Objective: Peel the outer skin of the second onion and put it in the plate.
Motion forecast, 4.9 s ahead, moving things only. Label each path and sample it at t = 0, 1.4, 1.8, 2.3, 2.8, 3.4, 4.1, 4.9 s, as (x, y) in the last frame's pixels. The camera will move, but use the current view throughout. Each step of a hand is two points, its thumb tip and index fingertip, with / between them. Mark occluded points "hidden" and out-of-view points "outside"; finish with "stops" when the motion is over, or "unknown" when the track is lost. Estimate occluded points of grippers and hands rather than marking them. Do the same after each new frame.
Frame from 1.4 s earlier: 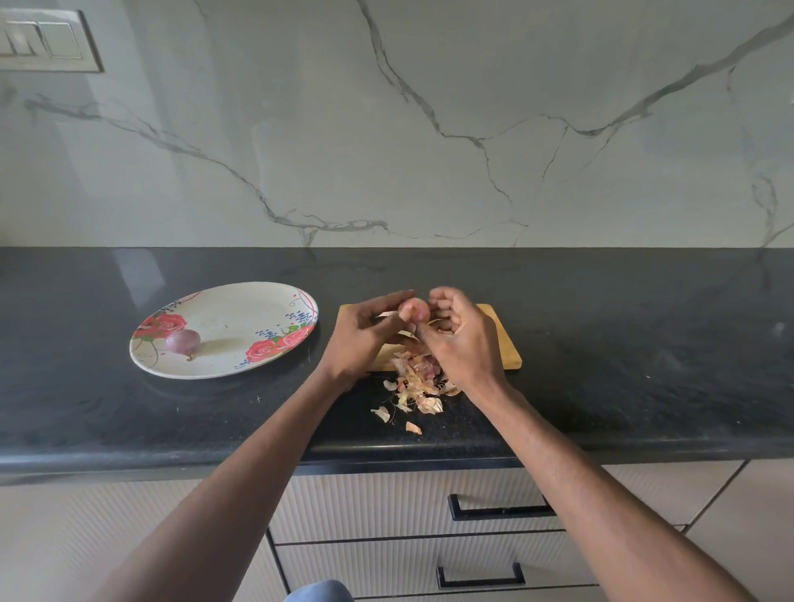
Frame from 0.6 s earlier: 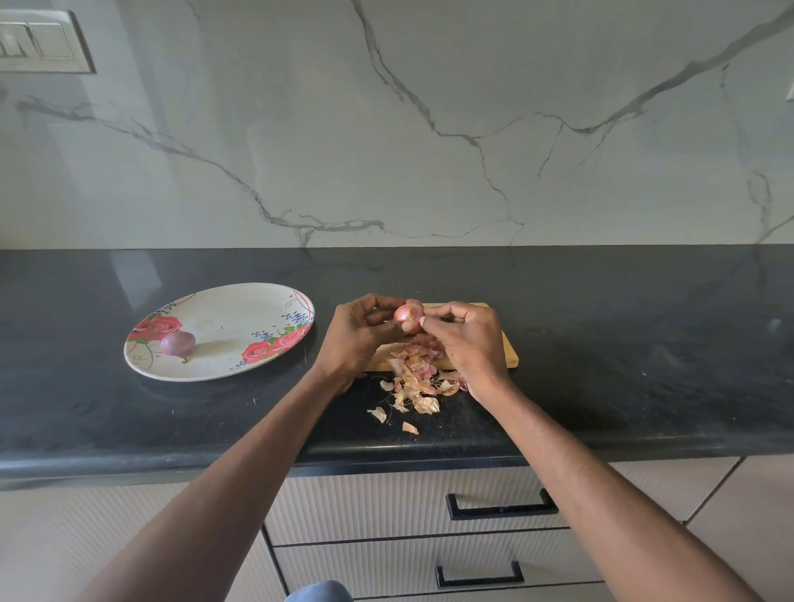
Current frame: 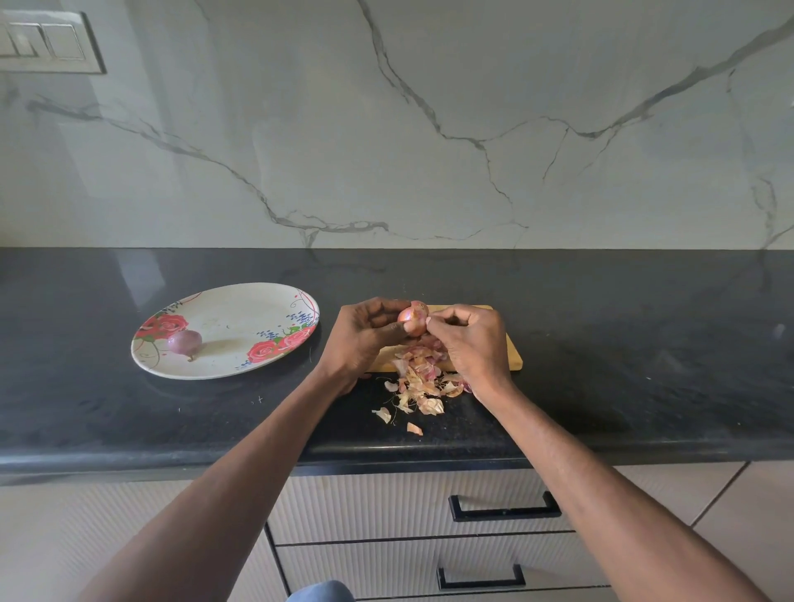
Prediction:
left hand: (414, 327)/(416, 312) (411, 321)/(409, 305) (400, 313)/(412, 304) (408, 316)/(417, 300) (407, 319)/(416, 302) (405, 317)/(411, 302) (412, 318)/(409, 308) (392, 313)/(407, 303)

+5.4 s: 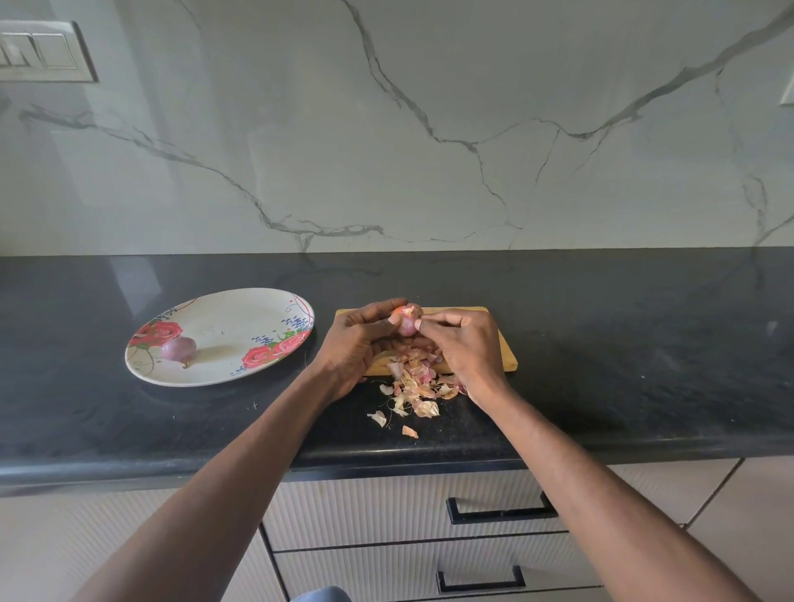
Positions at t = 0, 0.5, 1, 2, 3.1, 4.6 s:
left hand: (399, 325)/(408, 306) (400, 325)/(410, 309) (400, 326)/(410, 310) (406, 320)/(407, 315) (396, 306)/(401, 315) (386, 299)/(397, 316)
right hand: (414, 323)/(415, 320) (418, 319)/(416, 325) (420, 322)/(417, 329) (431, 318)/(429, 321) (413, 324)/(413, 307) (421, 323)/(417, 322)

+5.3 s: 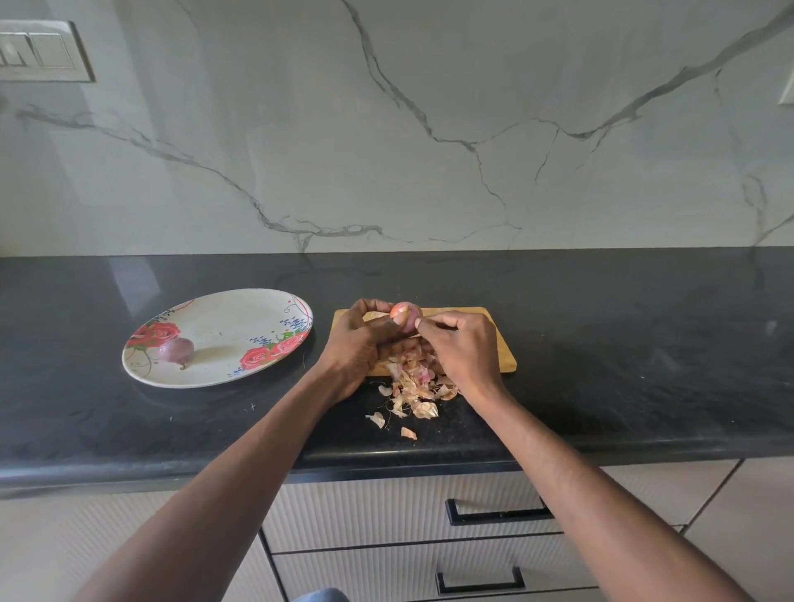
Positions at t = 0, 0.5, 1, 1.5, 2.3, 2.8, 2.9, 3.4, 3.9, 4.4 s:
left hand: (407, 319)/(392, 308) (404, 320)/(393, 307) (411, 324)/(395, 308) (390, 312)/(397, 313) (403, 319)/(408, 308) (396, 320)/(405, 309) (399, 319)/(405, 309) (399, 319)/(405, 310) (413, 325)/(410, 308) (406, 316)/(401, 311)

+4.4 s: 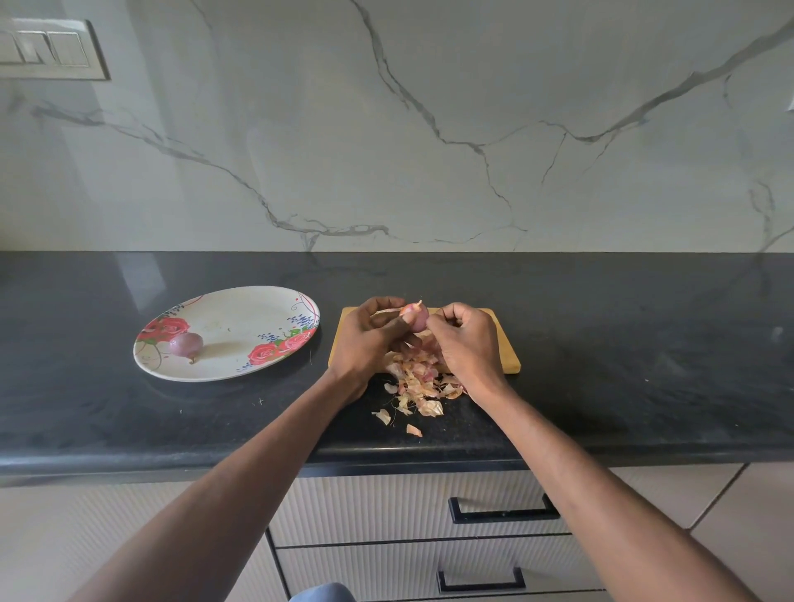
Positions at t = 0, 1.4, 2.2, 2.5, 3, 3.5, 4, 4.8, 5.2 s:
left hand: (413, 315)/(408, 310) (397, 302)/(410, 318) (396, 302)/(410, 322) (397, 303)/(412, 319) (402, 311)/(407, 303) (407, 312)/(408, 308) (393, 310)/(409, 310) (411, 319)/(417, 311) (409, 323)/(416, 311)
right hand: (423, 315)/(427, 330) (411, 331)/(412, 319) (418, 329)/(412, 317) (419, 330)/(414, 317) (425, 316)/(424, 312) (430, 317)/(426, 326) (436, 315)/(434, 322) (425, 320)/(424, 319) (423, 323)/(425, 324)

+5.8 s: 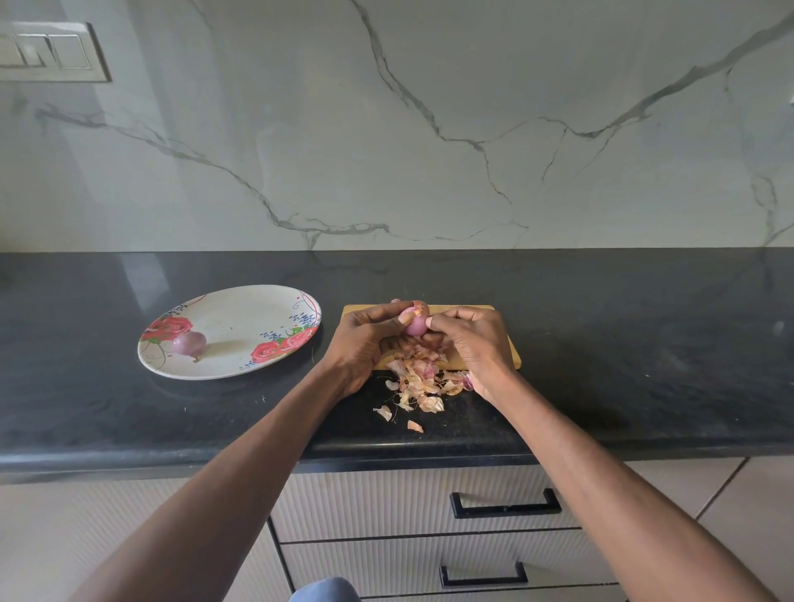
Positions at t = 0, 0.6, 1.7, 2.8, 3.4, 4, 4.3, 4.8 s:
small red onion: (416, 320) (415, 316) (407, 316) stops
left hand: (411, 321)/(419, 309) (406, 318)/(415, 311) (407, 301)/(409, 315) (408, 300)/(398, 319) (404, 299)/(407, 318) (407, 297)/(410, 318) (397, 304)/(407, 310) (399, 304)/(416, 315)
right hand: (423, 324)/(426, 325) (429, 323)/(426, 320) (410, 329)/(414, 308) (412, 331)/(413, 320) (414, 327)/(417, 312) (428, 319)/(423, 310) (429, 322)/(427, 310) (418, 321)/(426, 300)

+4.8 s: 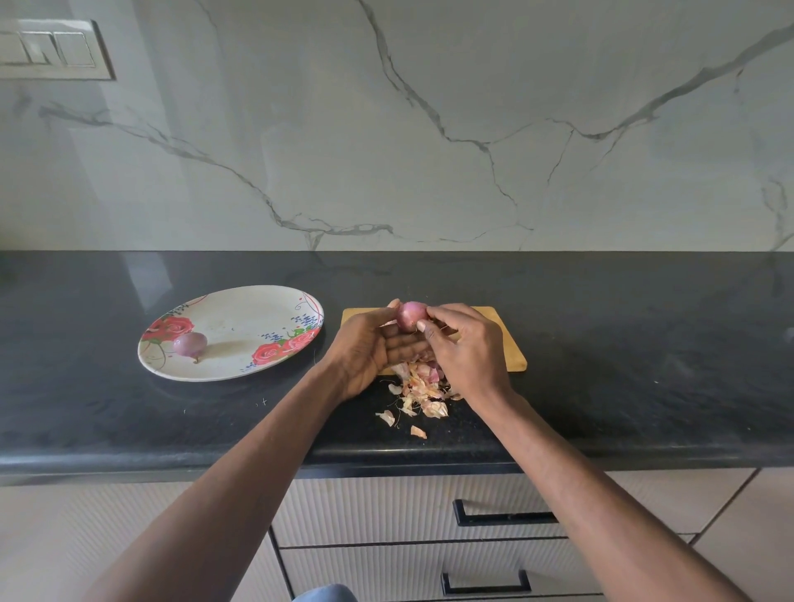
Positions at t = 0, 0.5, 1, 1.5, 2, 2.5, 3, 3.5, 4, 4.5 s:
left hand: (403, 307)/(420, 318) (412, 323)/(409, 317) (416, 323)/(411, 312) (415, 317)/(411, 312) (419, 319)/(424, 318) (419, 323)/(426, 319) (417, 325)/(425, 314) (412, 322)/(423, 314) (418, 321)/(419, 313) (409, 317)/(412, 312)
right hand: (422, 324)/(430, 303) (422, 318)/(420, 318) (426, 321)/(429, 316) (438, 321)/(433, 309) (423, 321)/(424, 319) (423, 324)/(420, 326) (425, 321)/(419, 330) (435, 319)/(429, 317) (434, 326)/(431, 323) (447, 326)/(440, 315)

